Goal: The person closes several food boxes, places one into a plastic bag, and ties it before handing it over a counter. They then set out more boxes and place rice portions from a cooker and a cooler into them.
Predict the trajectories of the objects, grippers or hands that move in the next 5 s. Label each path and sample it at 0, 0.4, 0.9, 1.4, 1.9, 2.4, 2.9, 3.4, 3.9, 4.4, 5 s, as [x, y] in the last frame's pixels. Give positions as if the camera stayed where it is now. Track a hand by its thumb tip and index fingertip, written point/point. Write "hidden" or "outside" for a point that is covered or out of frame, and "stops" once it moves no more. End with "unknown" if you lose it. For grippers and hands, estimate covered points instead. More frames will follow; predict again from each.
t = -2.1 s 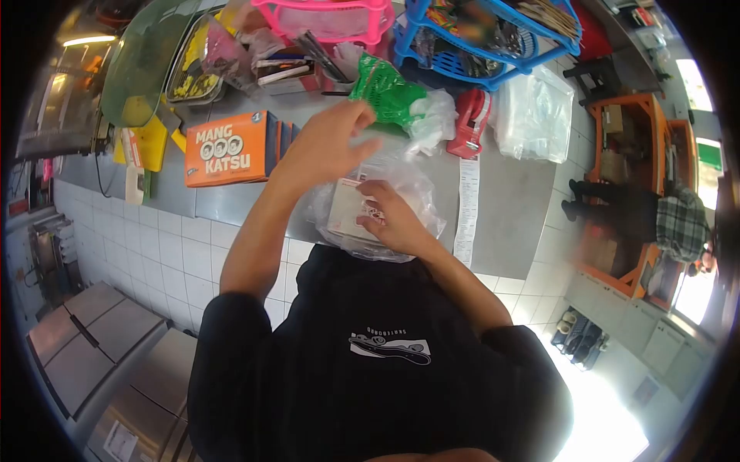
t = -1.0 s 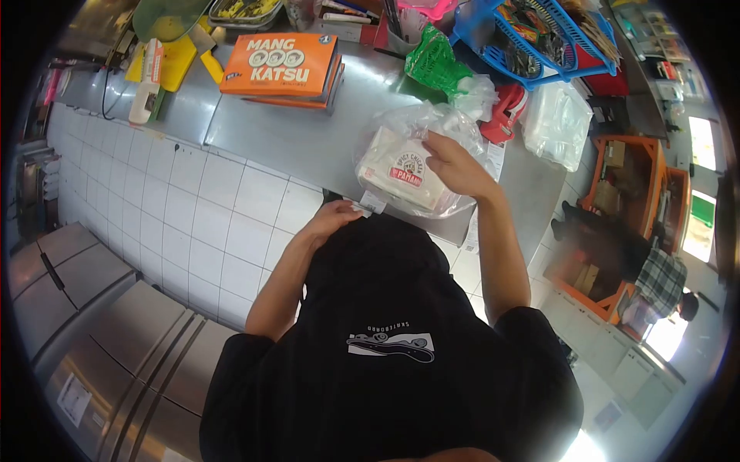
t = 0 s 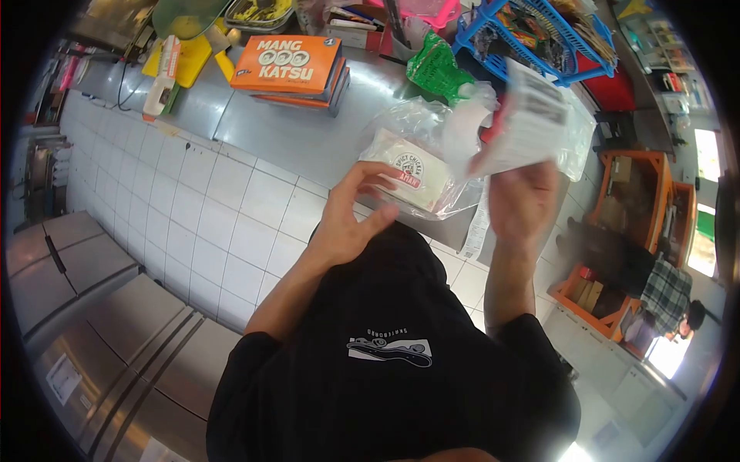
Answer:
white and red food box: [407, 170] [407, 170] [407, 170] [407, 170] [407, 170] [407, 170] [407, 170] [407, 170] [407, 170] [407, 170] [423, 179]
clear plastic bag: [419, 150] [419, 150] [419, 150] [419, 150] [419, 150] [419, 150] [419, 150] [419, 150] [425, 149] [414, 165] [422, 174]
short paper receipt: [523, 121] [338, 180] [268, 137] [244, 129] [241, 126] [235, 111] [239, 124] [279, 111] [410, 139] [385, 169] [430, 192]
thin black pen: [393, 60] [393, 60] [385, 57] hidden hidden hidden [388, 64] [381, 84] stops
left hand: [395, 194]/[392, 179] [328, 161]/[325, 138] [267, 136]/[262, 122] [247, 139]/[234, 110] [259, 137]/[235, 108] [262, 141]/[233, 108] [235, 126]/[199, 135] [276, 125]/[276, 114] [383, 115]/[379, 99] [384, 156]/[368, 128] [416, 176]/[386, 140]
right hand: [495, 168]/[501, 132] [373, 224]/[369, 210] [383, 75]/[381, 69] [378, 61]/[376, 56] [237, 140]/[230, 142] [240, 128]/[242, 123] [379, 69]/[391, 73] [319, 107]/[326, 89] [424, 151]/[419, 132] [385, 163]/[374, 139] [453, 209]/[445, 187]

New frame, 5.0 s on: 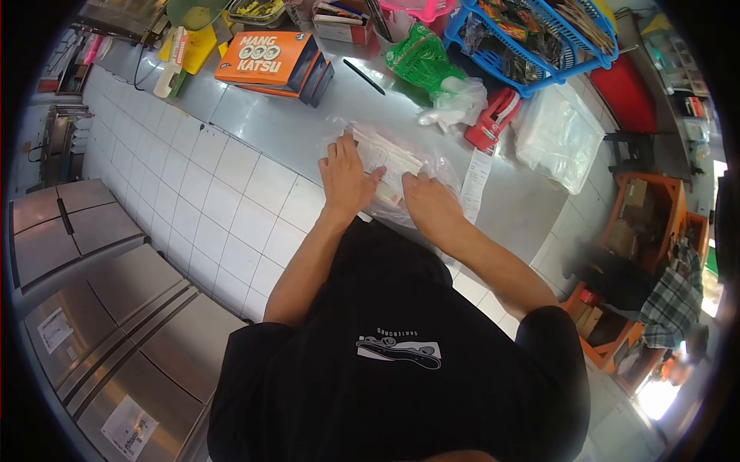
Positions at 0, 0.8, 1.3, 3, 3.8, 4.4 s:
white and red food box: [387, 171] [373, 174] [347, 148] [420, 205] [374, 148] [371, 146]
clear plastic bag: [395, 167] [385, 172] [375, 150] [370, 196] [403, 176] [393, 177]
short paper receipt: [391, 185] [398, 184] [347, 156] hidden hidden hidden
left hand: [380, 167]/[350, 130] [404, 185]/[358, 133] [323, 146]/[320, 132] [432, 155]/[436, 116] [367, 159]/[377, 147] [361, 156]/[374, 143]
right hand: [415, 204]/[408, 181] [421, 235]/[422, 225] [403, 201]/[394, 182] [461, 136]/[426, 128] [397, 8]/[395, 3] [418, 21]/[420, 16]

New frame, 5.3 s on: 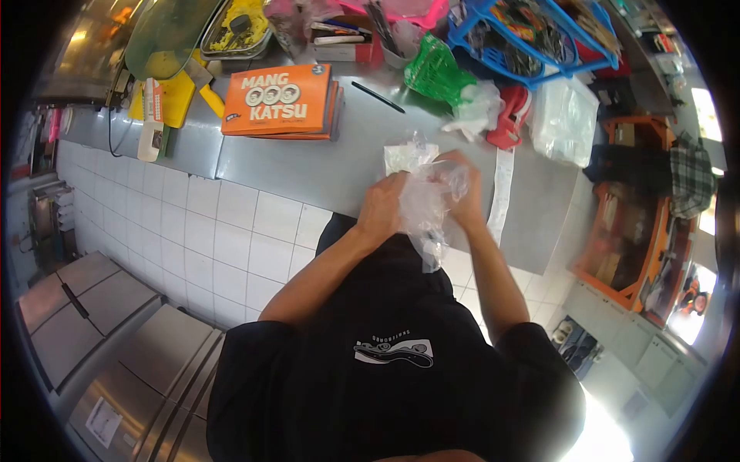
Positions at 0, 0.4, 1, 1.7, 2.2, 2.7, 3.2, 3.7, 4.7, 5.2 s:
white and red food box: [410, 171] [415, 174] [417, 171] [434, 200] [432, 196] stops
clear plastic bag: [424, 199] [423, 215] [416, 215] [409, 188] [405, 188] [403, 189] [407, 193] [408, 185] [407, 197] [418, 208]
left hand: [406, 199]/[408, 175] [413, 203]/[413, 183] [397, 197]/[410, 191] [416, 200]/[424, 191] [411, 203]/[419, 194] [412, 204]/[420, 196] [415, 209]/[429, 201] [413, 200]/[422, 195] [413, 204]/[421, 191] [420, 218]/[429, 205]
right hand: [435, 172]/[437, 165] [420, 204]/[425, 190] [420, 202]/[427, 192] [427, 210]/[432, 206] [423, 214]/[432, 213] [420, 214]/[429, 212] [428, 212]/[437, 207] [427, 214]/[435, 208] [437, 206]/[440, 201] [451, 207]/[449, 208]

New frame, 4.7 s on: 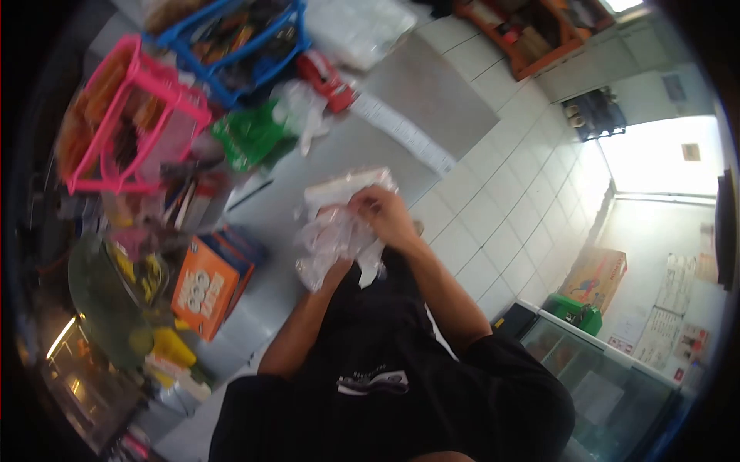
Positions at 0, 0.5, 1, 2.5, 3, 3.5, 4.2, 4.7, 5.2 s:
white and red food box: [350, 196] [348, 199] [368, 209] [544, 25] outside outside outside outside outside
clear plastic bag: [338, 225] [351, 221] [356, 202] [541, 23] outside outside stops
left hand: [350, 221]/[343, 206] [362, 225]/[355, 210] [346, 201]/[341, 190] [537, 12]/[532, 15] outside outside outside stops
right hand: [358, 204]/[355, 199] [367, 190]/[367, 193] [410, 223]/[409, 226] [564, 35]/[562, 36] outside outside outside outside outside

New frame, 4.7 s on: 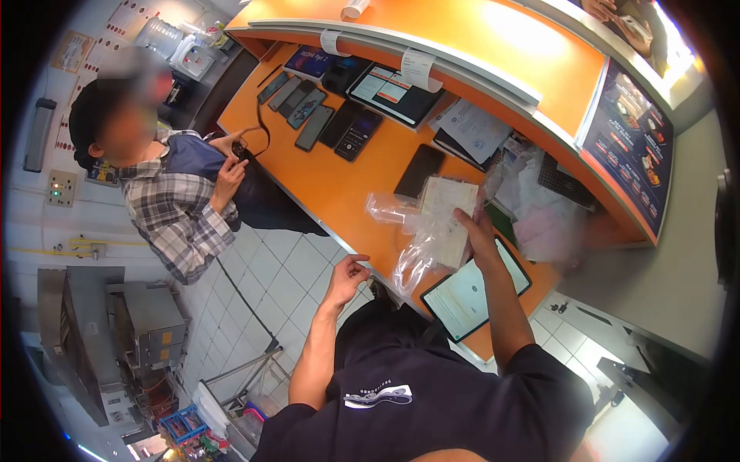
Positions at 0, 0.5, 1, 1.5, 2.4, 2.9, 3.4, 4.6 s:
white and red food box: [446, 219] [436, 225] [437, 218] [427, 202] [544, 87] [564, 49] hidden hidden
clear plastic bag: [424, 231] [414, 235] [416, 231] [409, 231] [558, 85] [571, 37] hidden hidden
left hand: [368, 269]/[369, 256] [375, 268]/[376, 257] [376, 270]/[377, 259] [384, 263]/[389, 249] [381, 272]/[396, 246] [345, 304]/[358, 284] [304, 392]/[302, 379] outside
right hand: [455, 208]/[463, 192] [444, 213]/[449, 199] [444, 208]/[452, 192] [424, 227]/[449, 188] [594, 52]/[607, 61] [598, 31]/[598, 33] [338, 335]/[337, 325] outside

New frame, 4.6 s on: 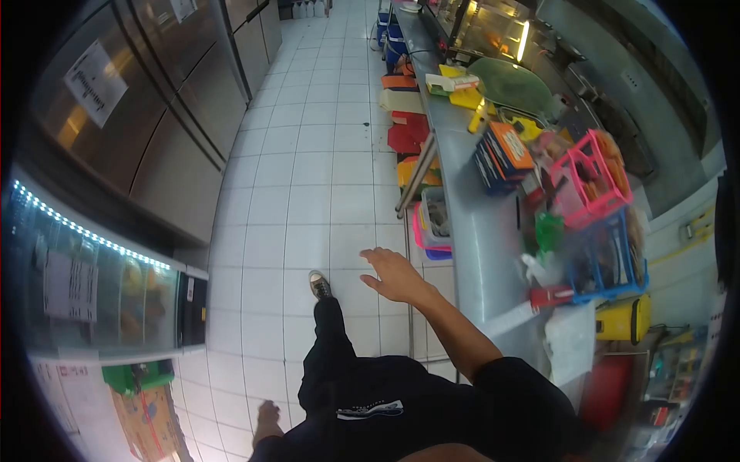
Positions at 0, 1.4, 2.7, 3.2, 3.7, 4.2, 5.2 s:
orange and navy food box with white interior: hidden hidden outside outside outside outside [426, 31]
left hand: [276, 394]/[276, 395] outside outside outside outside outside [382, 14]/[385, 15]
right hand: [364, 276]/[364, 253] [402, 18]/[411, 21] [410, 31]/[410, 34] outside outside outside [418, 33]/[416, 38]

